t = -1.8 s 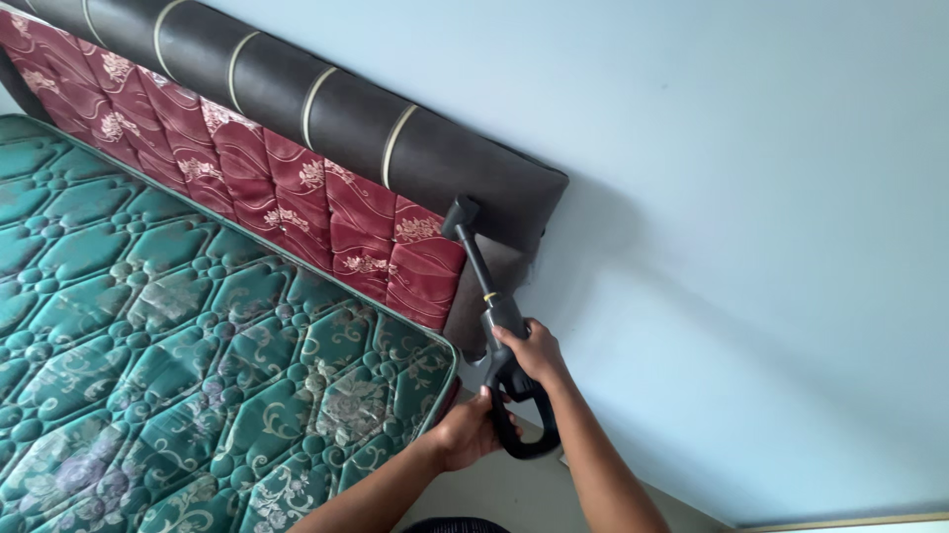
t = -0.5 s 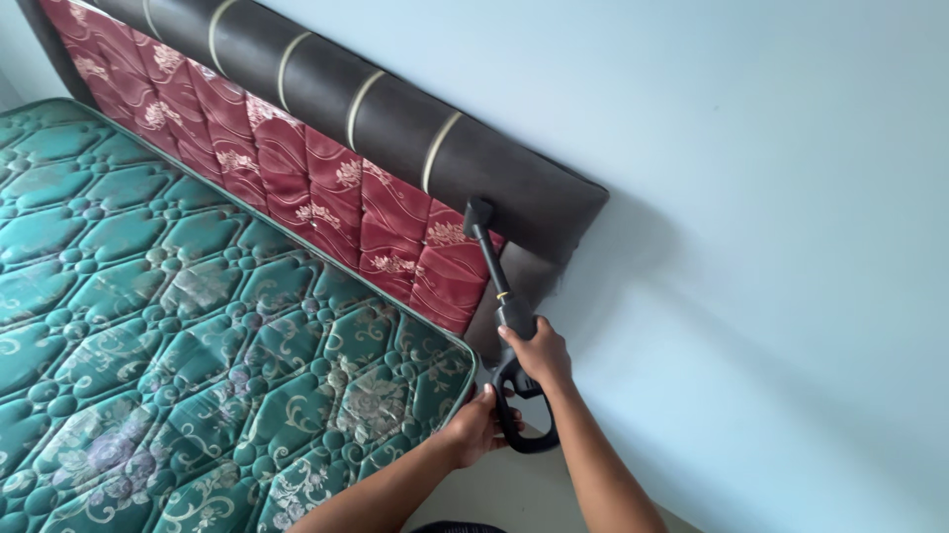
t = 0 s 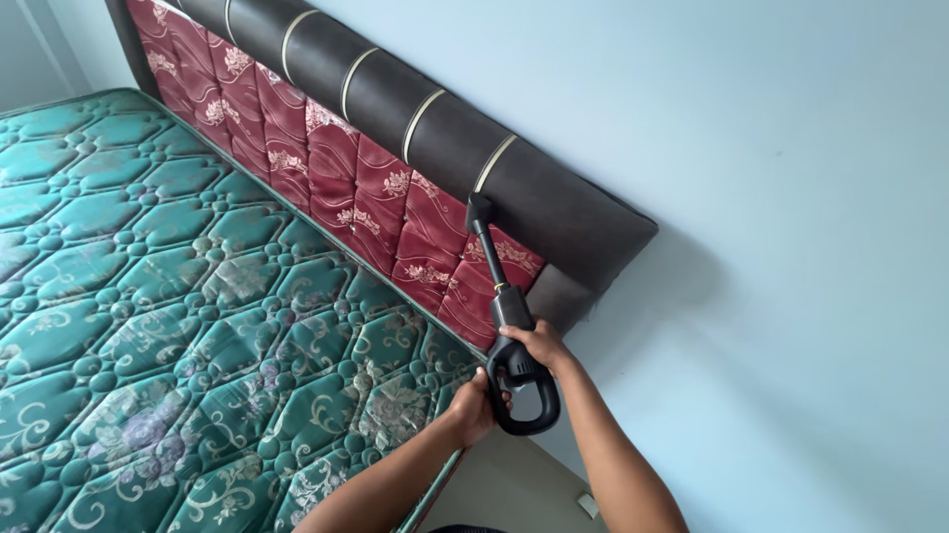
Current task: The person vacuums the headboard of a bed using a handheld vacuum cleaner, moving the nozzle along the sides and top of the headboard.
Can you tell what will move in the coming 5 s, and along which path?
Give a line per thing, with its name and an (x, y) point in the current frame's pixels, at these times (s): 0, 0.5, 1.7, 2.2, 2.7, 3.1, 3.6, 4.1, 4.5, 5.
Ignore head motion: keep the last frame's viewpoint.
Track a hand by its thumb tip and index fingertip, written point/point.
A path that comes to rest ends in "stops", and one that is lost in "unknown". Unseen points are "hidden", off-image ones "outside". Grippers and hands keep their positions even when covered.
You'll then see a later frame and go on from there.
black handheld vacuum cleaner: (512, 312) (541, 351) (597, 395) (564, 366) (540, 355) (517, 317) (507, 299) (527, 274) (538, 234) (534, 227)
left hand: (479, 368)/(502, 379) (503, 407)/(528, 421) (591, 475)/(590, 468) (559, 441)/(560, 440) (537, 435)/(538, 430) (511, 390)/(511, 390) (500, 373)/(495, 370) (519, 305)/(542, 318) (551, 245)/(564, 264) (553, 240)/(563, 257)
right hand: (503, 329)/(507, 329) (529, 370)/(546, 365) (596, 414)/(614, 405) (557, 382)/(581, 374) (530, 366)/(558, 354) (507, 327)/(528, 327) (502, 312)/(512, 317) (544, 265)/(523, 306) (556, 222)/(524, 256) (552, 221)/(543, 258)

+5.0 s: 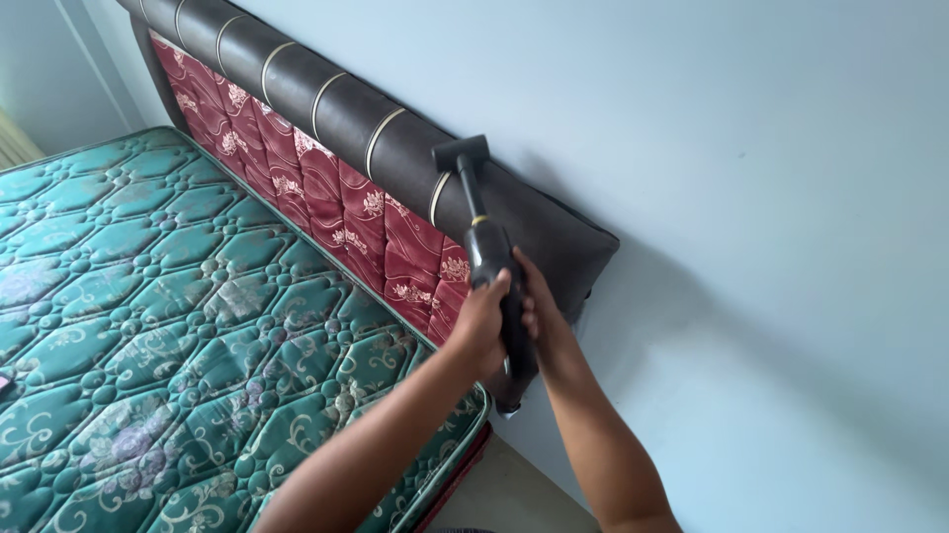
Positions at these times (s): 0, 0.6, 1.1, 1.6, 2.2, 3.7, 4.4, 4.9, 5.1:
black handheld vacuum cleaner: (492, 258) (468, 333) (471, 335) (480, 305) (493, 259) (557, 354) (559, 344) (582, 347) (566, 335)
left hand: (504, 272)/(516, 290) (440, 392)/(470, 411) (458, 394)/(473, 411) (468, 344)/(488, 353) (504, 272)/(509, 285) (555, 396)/(576, 418) (566, 332)/(544, 319) (596, 342)/(594, 347) (578, 321)/(579, 337)
right hand: (519, 251)/(508, 289) (465, 342)/(471, 350) (465, 348)/(487, 347) (504, 298)/(482, 338) (520, 257)/(477, 277) (588, 425)/(577, 417) (571, 393)/(544, 401) (594, 393)/(569, 401) (580, 371)/(558, 381)

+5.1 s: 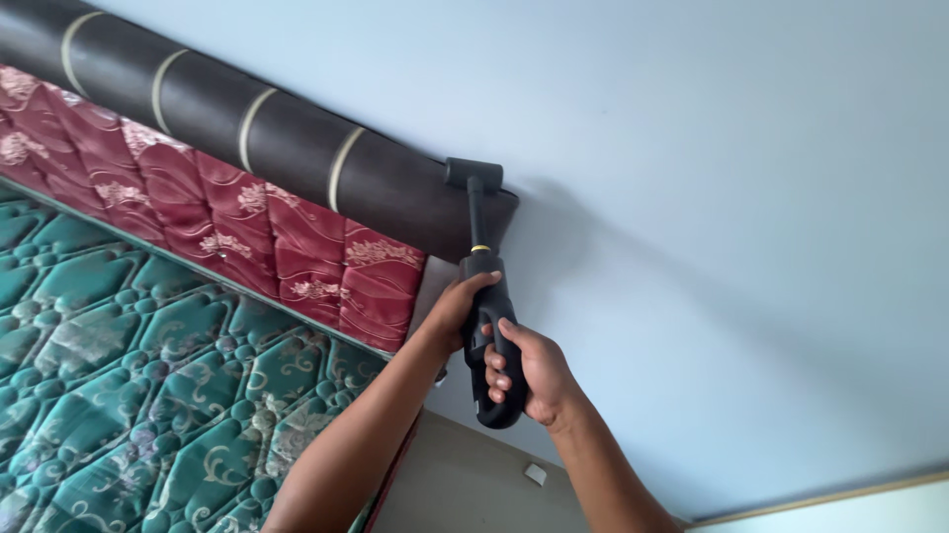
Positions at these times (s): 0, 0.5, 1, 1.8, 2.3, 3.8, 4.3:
black handheld vacuum cleaner: (485, 289) (433, 241) (502, 224) (395, 230) (399, 230) (340, 235) (409, 277)
left hand: (493, 272)/(497, 287) (424, 219)/(424, 253) (491, 199)/(515, 220) (373, 206)/(361, 250) (383, 208)/(410, 239) (325, 216)/(351, 244) (398, 257)/(420, 290)
right hand: (506, 318)/(488, 334) (440, 233)/(424, 253) (545, 196)/(538, 229) (384, 224)/(372, 246) (400, 246)/(388, 265) (325, 256)/(317, 271) (392, 319)/(383, 329)

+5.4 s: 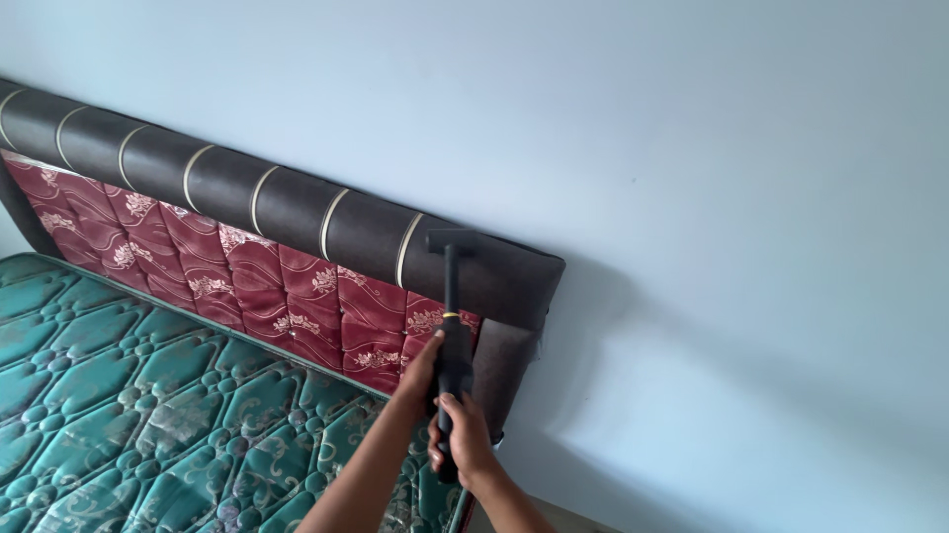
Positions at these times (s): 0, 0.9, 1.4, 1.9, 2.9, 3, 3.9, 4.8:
black handheld vacuum cleaner: (454, 349) (536, 404) (490, 381) (431, 355) (511, 413) (518, 416) (556, 416) (482, 403)
left hand: (440, 334)/(458, 361) (527, 381)/(538, 399) (475, 363)/(493, 388) (411, 339)/(432, 354) (514, 402)/(505, 407) (524, 405)/(512, 412) (566, 419)/(532, 409) (479, 394)/(497, 409)
right hand: (444, 395)/(436, 402) (539, 456)/(521, 461) (487, 429)/(477, 437) (416, 395)/(412, 405) (510, 476)/(503, 477) (524, 480)/(512, 481) (585, 477)/(563, 482) (471, 465)/(471, 465)

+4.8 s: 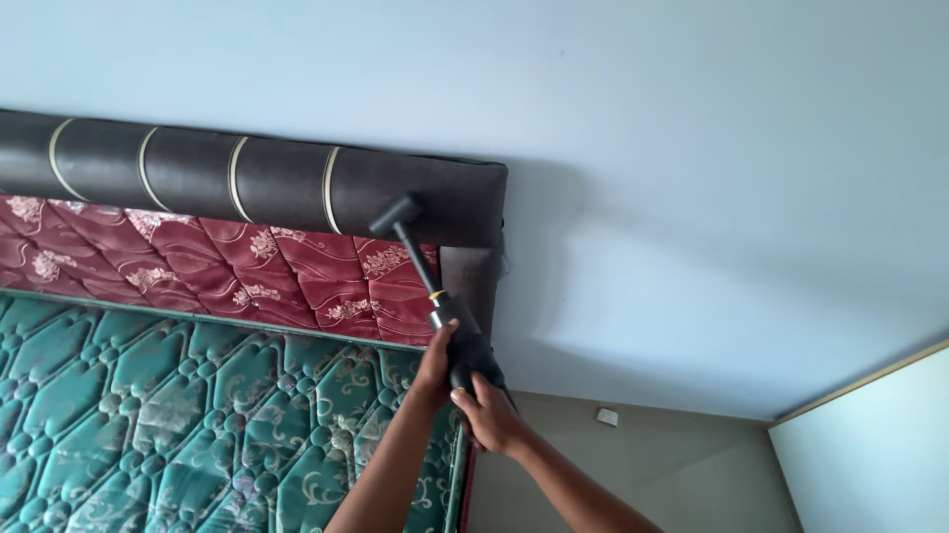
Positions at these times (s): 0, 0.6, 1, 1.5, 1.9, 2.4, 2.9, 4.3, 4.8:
black handheld vacuum cleaner: (458, 329) (399, 307) (413, 319) (454, 331) (479, 334) (508, 333) (534, 330) (510, 360) (449, 344)
left hand: (454, 321)/(476, 331) (386, 294)/(412, 306) (410, 308)/(429, 318) (457, 324)/(462, 331) (482, 328)/(485, 332) (512, 327)/(508, 333) (541, 327)/(527, 334) (519, 356)/(500, 364) (451, 335)/(449, 345)
right hand: (456, 389)/(458, 388) (389, 361)/(401, 365) (410, 378)/(416, 383) (454, 394)/(454, 398) (480, 397)/(480, 403) (513, 397)/(512, 402) (542, 394)/(537, 398) (533, 421)/(521, 422) (459, 399)/(455, 400)

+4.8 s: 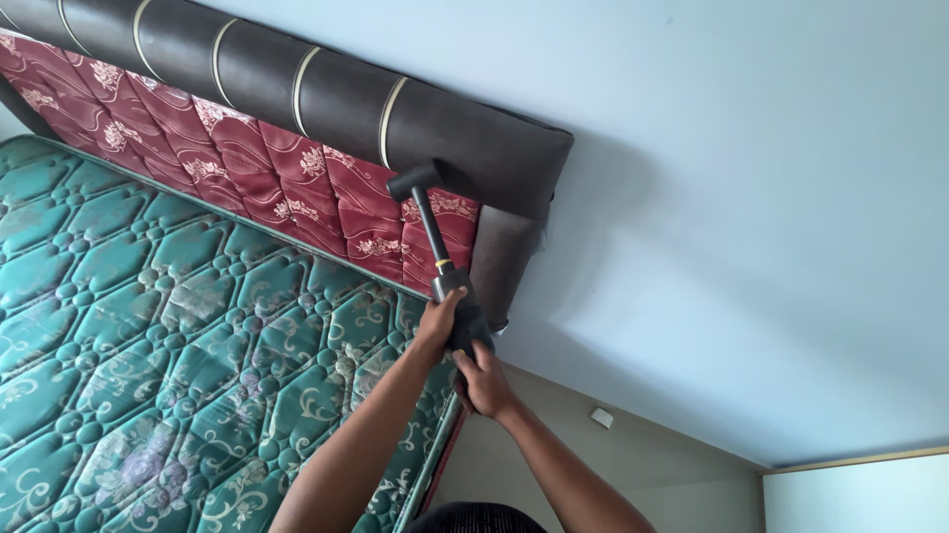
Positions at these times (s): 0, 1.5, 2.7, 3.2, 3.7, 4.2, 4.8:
black handheld vacuum cleaner: (457, 298) (524, 299) (544, 314) (540, 330) (513, 325) (473, 292) (445, 267)
left hand: (460, 289)/(457, 300) (537, 303)/(499, 297) (562, 314)/(524, 305) (556, 330)/(526, 317) (528, 322)/(494, 312) (480, 282)/(470, 278) (448, 256)/(445, 257)
right hand: (455, 353)/(452, 353) (527, 361)/(518, 361) (565, 376)/(542, 381) (546, 399)/(535, 398) (514, 392)/(514, 397) (469, 357)/(479, 353) (439, 333)/(450, 327)

